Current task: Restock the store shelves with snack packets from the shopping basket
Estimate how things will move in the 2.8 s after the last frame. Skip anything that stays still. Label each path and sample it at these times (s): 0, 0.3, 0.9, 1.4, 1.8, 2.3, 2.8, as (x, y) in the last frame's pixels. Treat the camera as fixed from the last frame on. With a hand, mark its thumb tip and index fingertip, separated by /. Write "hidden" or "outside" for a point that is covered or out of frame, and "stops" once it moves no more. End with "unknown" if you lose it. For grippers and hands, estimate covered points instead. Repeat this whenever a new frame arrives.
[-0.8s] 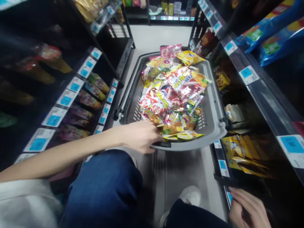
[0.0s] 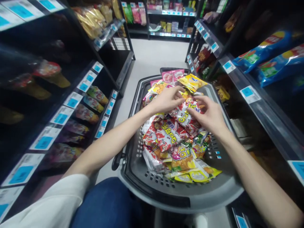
red QQ cola gummy packet: (186, 111) (199, 106) (195, 103) (196, 103) (195, 107) (197, 112) (199, 114)
left hand: (184, 100)/(186, 97) (192, 98)/(191, 98) (189, 81)/(186, 82) (190, 83)/(186, 84) (192, 91)/(194, 89) (199, 103)/(201, 98) (202, 104)/(202, 103)
right hand: (188, 107)/(192, 100) (206, 96)/(211, 96) (211, 95)/(214, 94) (211, 96)/(213, 94) (205, 102)/(211, 98) (204, 105)/(210, 100) (201, 107)/(205, 101)

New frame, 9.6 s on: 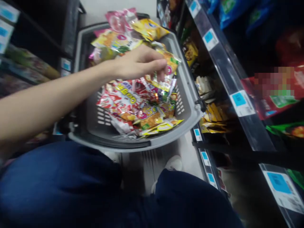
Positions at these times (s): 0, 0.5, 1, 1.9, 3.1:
red QQ cola gummy packet: (123, 95) (123, 95) (128, 95) (136, 46) (134, 48)
left hand: (190, 68)/(188, 65) (140, 75)/(145, 77) (132, 64)/(138, 63) (122, 28)/(125, 29) (112, 14)/(119, 22)

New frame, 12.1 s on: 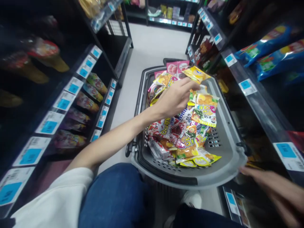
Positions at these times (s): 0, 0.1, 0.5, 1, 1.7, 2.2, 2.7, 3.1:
yellow QQ pineapple gummy packet: (165, 82) (165, 82) (182, 85) (180, 86) (186, 87) (197, 90) (193, 81) (200, 86)
left hand: (188, 94)/(200, 92) (186, 89)/(196, 83) (173, 85)/(176, 73) (175, 101)/(179, 100) (183, 87)/(187, 81) (190, 89)/(192, 75) (194, 106)/(203, 80) (195, 107)/(197, 91)

